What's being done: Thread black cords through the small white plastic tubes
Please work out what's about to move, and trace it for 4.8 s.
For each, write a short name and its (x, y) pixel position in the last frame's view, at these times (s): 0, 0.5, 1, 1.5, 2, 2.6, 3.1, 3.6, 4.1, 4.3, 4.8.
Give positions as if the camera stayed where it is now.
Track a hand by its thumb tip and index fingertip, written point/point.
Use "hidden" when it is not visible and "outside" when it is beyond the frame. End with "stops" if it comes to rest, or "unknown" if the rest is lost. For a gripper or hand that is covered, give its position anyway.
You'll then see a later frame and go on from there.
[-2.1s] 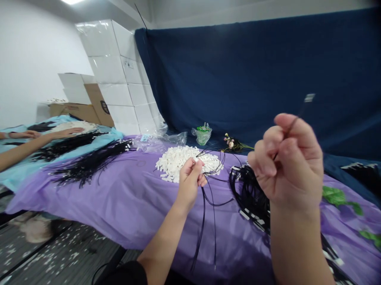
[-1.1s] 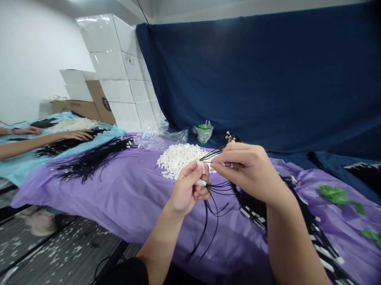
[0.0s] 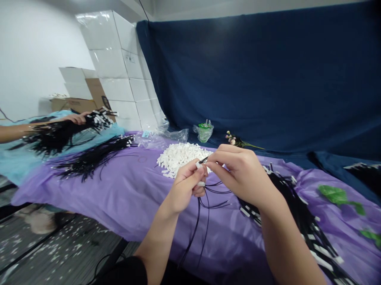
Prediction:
bunch of black cords with white plastic ends: (205, 186) (204, 186) (206, 185) (198, 173) (210, 171) (210, 177) (211, 181) (212, 184) (214, 181) (213, 180) (209, 180)
left hand: (206, 166)/(203, 178) (208, 167)/(203, 176) (209, 167)/(204, 176) (190, 149)/(190, 157) (202, 149)/(202, 157) (215, 162)/(213, 173) (210, 168)/(214, 176) (210, 172)/(215, 178) (213, 173)/(217, 180) (212, 172)/(214, 181) (206, 165)/(208, 174)
right hand: (213, 163)/(209, 172) (211, 165)/(210, 173) (214, 163)/(212, 173) (227, 156)/(224, 155) (227, 179)/(219, 181) (337, 126)/(321, 134) (222, 165)/(223, 169) (219, 166)/(221, 172) (218, 164)/(217, 169) (215, 166)/(214, 172) (210, 163)/(208, 163)

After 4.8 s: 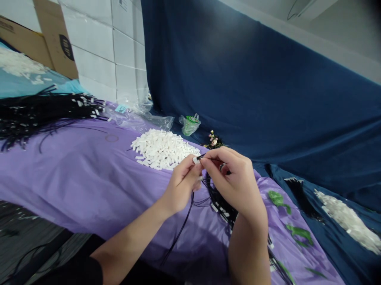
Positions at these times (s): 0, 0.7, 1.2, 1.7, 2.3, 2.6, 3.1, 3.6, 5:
bunch of black cords with white plastic ends: (201, 178) (182, 161) (181, 171) (175, 173) (175, 174) (175, 175) (171, 169) (176, 175) (182, 187)
left hand: (202, 162)/(198, 172) (172, 139)/(172, 149) (177, 142)/(175, 151) (162, 137)/(166, 148) (160, 139)/(167, 149) (162, 137)/(167, 148) (160, 135)/(161, 146) (174, 141)/(172, 152) (180, 153)/(183, 164)
right hand: (207, 161)/(204, 161) (192, 175)/(197, 187) (187, 186)/(191, 197) (178, 190)/(177, 194) (177, 189)/(178, 197) (176, 184)/(180, 193) (236, 199)/(232, 204) (308, 273)/(280, 256) (196, 163)/(193, 166)

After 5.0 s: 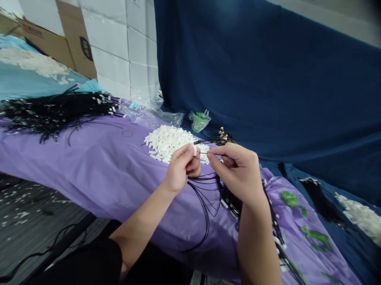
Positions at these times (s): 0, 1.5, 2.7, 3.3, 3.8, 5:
bunch of black cords with white plastic ends: (198, 179) (199, 180) (193, 159) (194, 159) (192, 159) (194, 163)
left hand: (195, 146)/(198, 157) (202, 147)/(200, 158) (173, 133)/(179, 143) stops
right hand: (211, 156)/(208, 159) (207, 157)/(203, 159) (197, 176)/(193, 177) (198, 172)/(196, 177) (197, 169)/(197, 173) (239, 192)/(228, 193)

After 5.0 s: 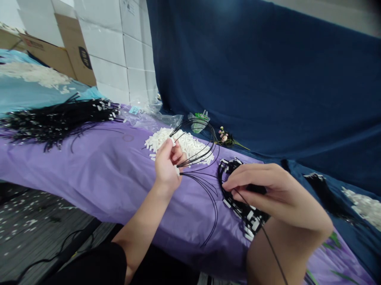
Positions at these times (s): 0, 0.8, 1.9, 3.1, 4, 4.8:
bunch of black cords with white plastic ends: (192, 165) (200, 172) (203, 178) (203, 178) (202, 179) (202, 182)
left hand: (171, 138)/(178, 147) (191, 142)/(191, 154) (199, 148)/(199, 159) (197, 147)/(197, 159) (196, 147)/(196, 159) (197, 149)/(201, 158)
right hand: (236, 191)/(225, 193) (300, 146)/(303, 145) (344, 146)/(308, 155) (262, 155)/(260, 160) (242, 165)/(242, 169) (212, 163)/(210, 166)

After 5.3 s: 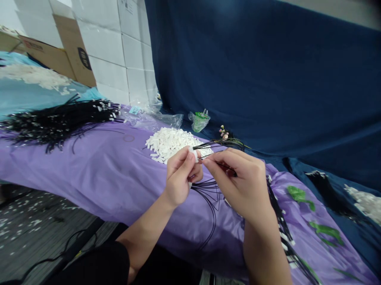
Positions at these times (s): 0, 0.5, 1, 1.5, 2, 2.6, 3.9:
left hand: (195, 153)/(200, 161) (197, 154)/(199, 165) (198, 153)/(193, 169) (199, 153)/(189, 170) (200, 154)/(188, 170) (199, 154)/(191, 172) (205, 147)/(196, 162)
right hand: (209, 163)/(206, 168) (209, 163)/(207, 171) (203, 159)/(203, 168) (200, 159)/(200, 172) (198, 161)/(201, 175) (202, 162)/(202, 172) (213, 162)/(207, 161)

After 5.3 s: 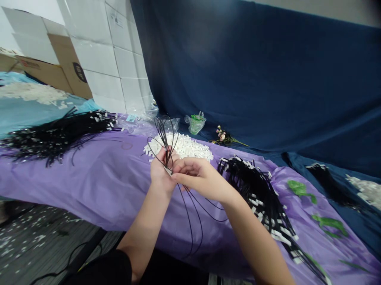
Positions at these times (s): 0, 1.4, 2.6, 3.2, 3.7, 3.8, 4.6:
bunch of black cords with white plastic ends: (171, 169) (169, 169) (178, 174) (172, 175) (167, 174) (166, 172) (165, 175)
left hand: (169, 144)/(165, 152) (173, 151)/(171, 152) (186, 155)/(183, 159) (176, 150)/(176, 156) (168, 149)/(166, 154) (164, 148)/(163, 153) (157, 149)/(161, 152)
right hand: (174, 179)/(175, 178) (175, 179)/(167, 179) (182, 183)/(178, 189) (179, 192)/(177, 192) (172, 188)/(172, 186) (171, 186)/(171, 185) (170, 192)/(172, 186)

